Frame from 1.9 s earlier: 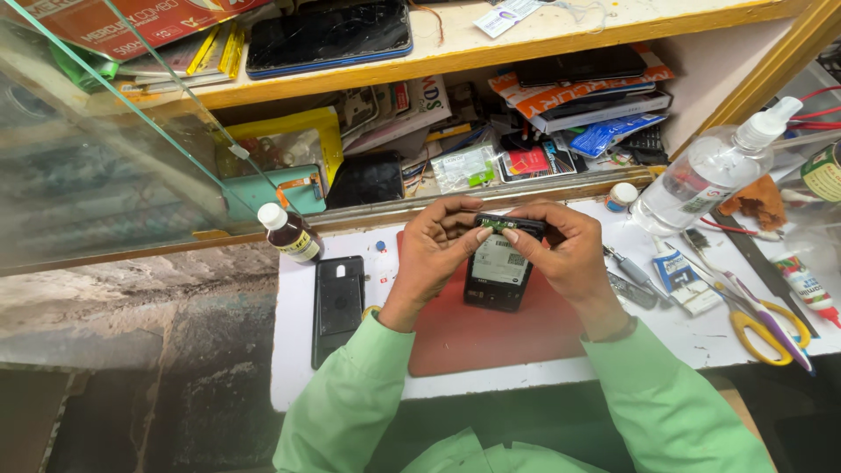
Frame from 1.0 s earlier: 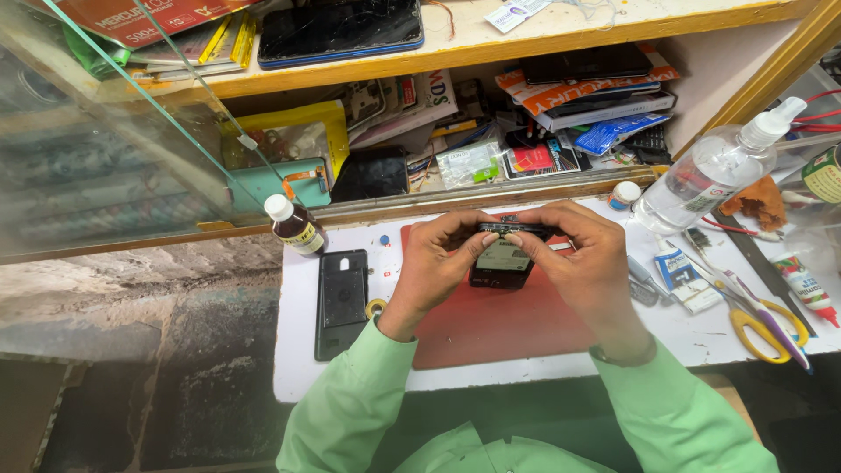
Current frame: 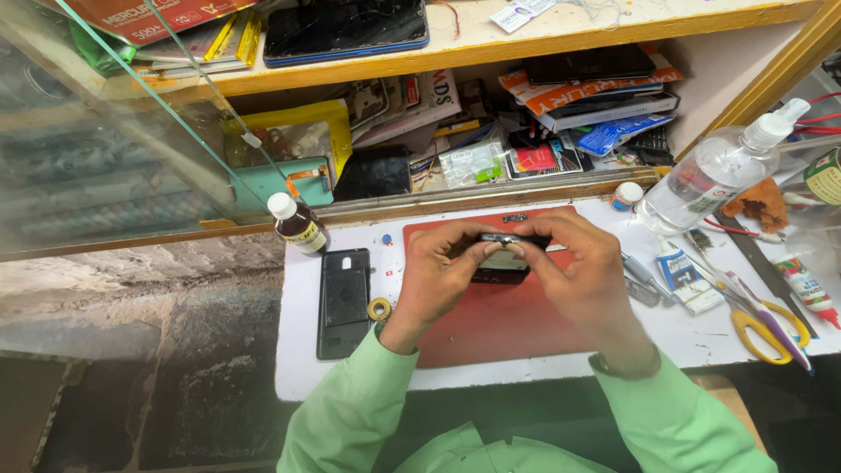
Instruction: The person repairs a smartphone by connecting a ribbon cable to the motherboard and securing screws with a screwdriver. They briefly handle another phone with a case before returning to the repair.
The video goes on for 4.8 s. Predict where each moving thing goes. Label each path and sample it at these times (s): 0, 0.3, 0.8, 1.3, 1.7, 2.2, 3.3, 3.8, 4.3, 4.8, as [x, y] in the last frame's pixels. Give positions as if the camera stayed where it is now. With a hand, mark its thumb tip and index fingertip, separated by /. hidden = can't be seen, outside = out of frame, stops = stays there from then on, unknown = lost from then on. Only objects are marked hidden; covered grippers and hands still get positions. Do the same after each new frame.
opened black smartphone: [502, 259] [472, 232] [467, 302] [502, 324] stops
metal tweezers: hidden [529, 248] [518, 256] [651, 229] [642, 237] [615, 243] stops
left hand: [492, 244]/[497, 233] [444, 209]/[444, 195] [484, 269]/[486, 260] [545, 297]/[547, 285] [543, 298]/[546, 280] [443, 289]/[445, 271] [528, 348]/[523, 304] [538, 348]/[539, 301] stops
right hand: [520, 248]/[523, 228] [545, 224]/[545, 203] [548, 270]/[536, 258] [669, 252]/[666, 235] [656, 252]/[654, 243] [635, 305]/[632, 290] [567, 332]/[557, 313] [567, 338]/[552, 313] [565, 342]/[549, 314] [558, 338]/[544, 318]

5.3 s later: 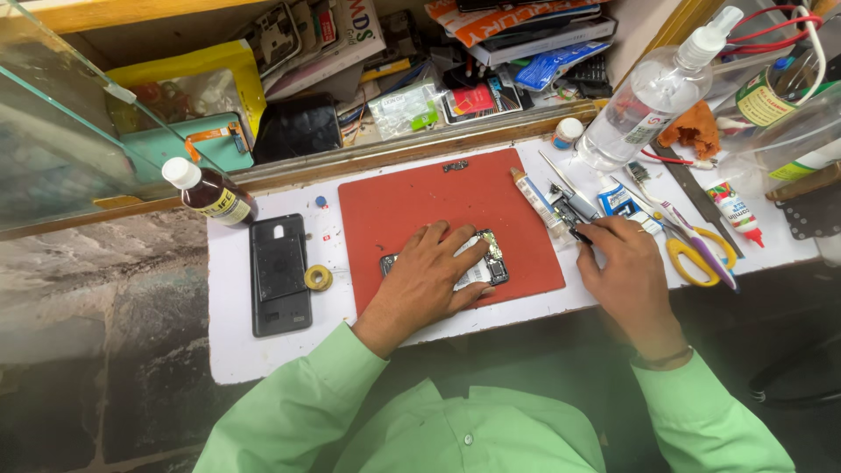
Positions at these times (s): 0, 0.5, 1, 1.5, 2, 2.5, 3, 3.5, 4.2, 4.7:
opened black smartphone: [444, 268] [443, 264] [443, 265] [441, 266] [446, 265] [445, 266] [440, 266] [441, 267] [457, 277] [486, 225]
small black plastic phone cover piece: [573, 221] [558, 221] [507, 250] [504, 255] [496, 256] [494, 256] [494, 258] [494, 255] [499, 255] [490, 216]
left hand: [488, 288]/[485, 243] [485, 288]/[482, 243] [488, 294]/[483, 238] [483, 266]/[486, 253] [486, 230]/[482, 228] [485, 230]/[483, 226] [486, 244]/[477, 237] [494, 243]/[478, 221] [505, 253]/[497, 235] [464, 227]/[478, 196]
right hand: [585, 242]/[582, 226] [578, 248]/[580, 225] [529, 260]/[521, 244] [531, 248]/[515, 240] [504, 285]/[507, 254] [499, 282]/[506, 258] [498, 284]/[500, 260] [494, 277]/[506, 257] [498, 279]/[514, 257] [511, 237]/[518, 206]

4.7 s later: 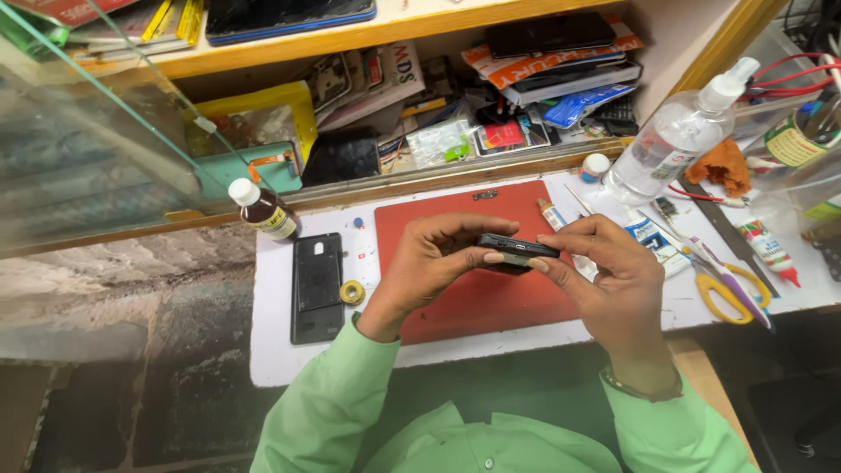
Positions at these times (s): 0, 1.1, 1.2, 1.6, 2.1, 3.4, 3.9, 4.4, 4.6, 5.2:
opened black smartphone: [514, 254] [497, 253] [496, 255] [500, 252] [490, 270] [468, 281] [467, 284] [466, 283] [461, 285] [435, 276]
small black plastic phone cover piece: [518, 246] [502, 251] [500, 254] [511, 252] [539, 266] [516, 273] [516, 276] [516, 275] stops
left hand: [493, 255]/[507, 227] [490, 263]/[493, 238] [489, 267]/[492, 240] [491, 262]/[498, 236] [545, 247]/[546, 240] [436, 316]/[426, 277] [435, 322]/[417, 277] [426, 324]/[416, 274] [425, 322]/[415, 268] [408, 290]/[414, 271]
right hand: [538, 266]/[545, 237] [513, 264]/[521, 245] [511, 268]/[521, 247] [525, 271]/[538, 248] [545, 284]/[557, 257] [515, 299]/[517, 276] [516, 302]/[517, 279] [502, 304]/[507, 274] [464, 324]/[461, 287] [454, 289]/[436, 266]

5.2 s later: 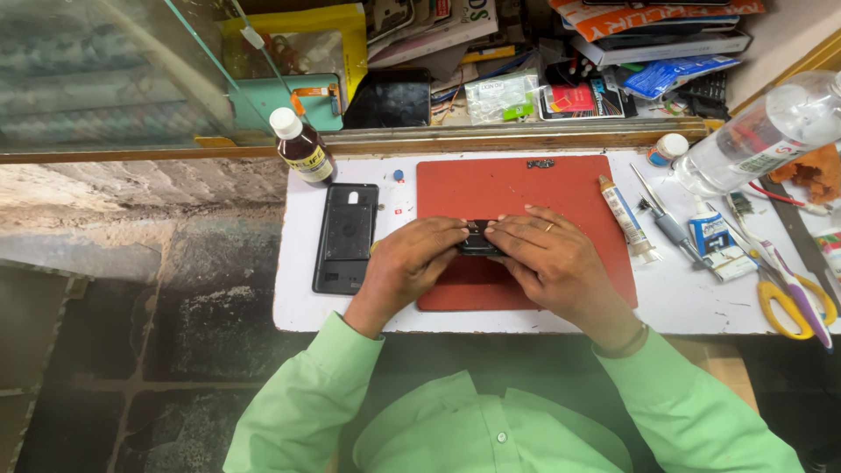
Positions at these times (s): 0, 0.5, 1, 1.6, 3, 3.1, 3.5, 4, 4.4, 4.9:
opened black smartphone: [484, 242] [509, 242] [521, 250] [517, 248] [522, 245] [521, 245] [522, 246] [512, 247] stops
gray precision screwdriver: [673, 230] [673, 230] [673, 230] [673, 230] [673, 230] [678, 228] [695, 222] [581, 209] [566, 186] [552, 151]
long glue tube: [626, 218] [626, 218] [626, 218] [626, 218] [626, 218] [635, 208] [670, 205] stops
left hand: [452, 252]/[462, 233] [449, 258]/[460, 243] [455, 278]/[464, 261] [455, 272]/[454, 263] [487, 277]/[470, 213] [488, 277]/[469, 211] [487, 277]/[468, 212] [517, 230]/[500, 189] [528, 183]/[529, 180] [498, 158]/[511, 156]
right hand: [502, 258]/[488, 231] [502, 260]/[484, 237] [498, 287]/[495, 259] [590, 261]/[594, 244] [628, 226]/[646, 200] [616, 228]/[637, 206] [676, 225]/[694, 198] [564, 224]/[565, 182] [551, 199]/[548, 167] [523, 167]/[520, 151]

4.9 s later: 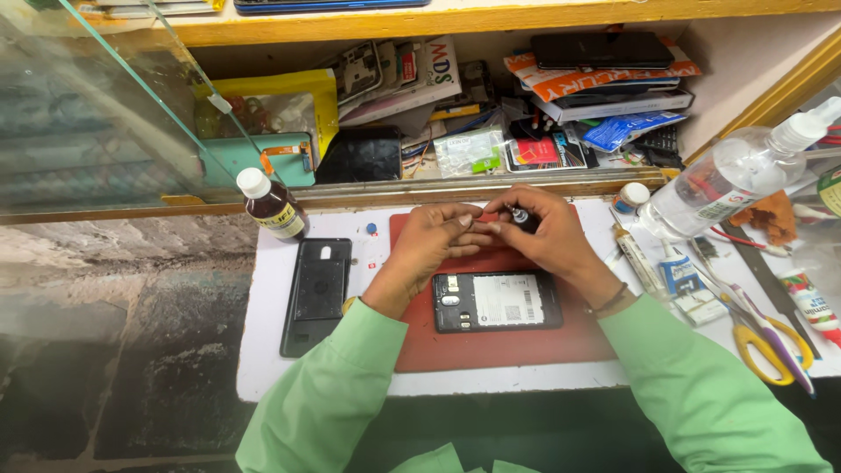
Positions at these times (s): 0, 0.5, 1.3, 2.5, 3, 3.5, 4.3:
opened black smartphone: [497, 301] [497, 301] [497, 301] [497, 301] [497, 301] [497, 301] [478, 308]
gray precision screwdriver: [519, 217] [485, 234] [491, 240] hidden [474, 267] [469, 252] [499, 297]
left hand: [470, 217]/[483, 214] [473, 224]/[485, 221] [473, 230]/[483, 234] [505, 252]/[515, 237] [475, 259]/[468, 254] [435, 252]/[437, 247] [444, 250]/[442, 248]
right hand: [494, 227]/[491, 211] [477, 240]/[476, 221] [480, 243]/[482, 232] unknown

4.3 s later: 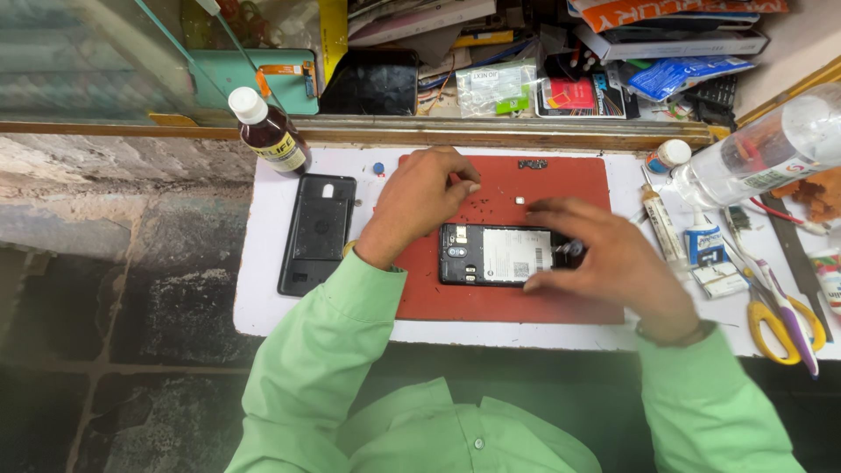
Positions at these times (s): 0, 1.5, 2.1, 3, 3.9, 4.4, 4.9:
opened black smartphone: [506, 256] [509, 281] stops
gray precision screwdriver: [569, 250] [665, 328] [588, 334] [585, 321] [586, 305] [647, 309] [627, 311]
left hand: [473, 187]/[470, 185] [447, 184]/[434, 185] [496, 303]/[476, 277] [514, 303]/[497, 283] [520, 304]/[505, 281] [460, 313]/[453, 262] [458, 312]/[450, 258]
right hand: [530, 286]/[530, 220] [656, 345]/[686, 302] [585, 350]/[600, 331] [584, 337]/[599, 314] [593, 315]/[619, 295] [644, 319]/[653, 295] [618, 323]/[626, 303]

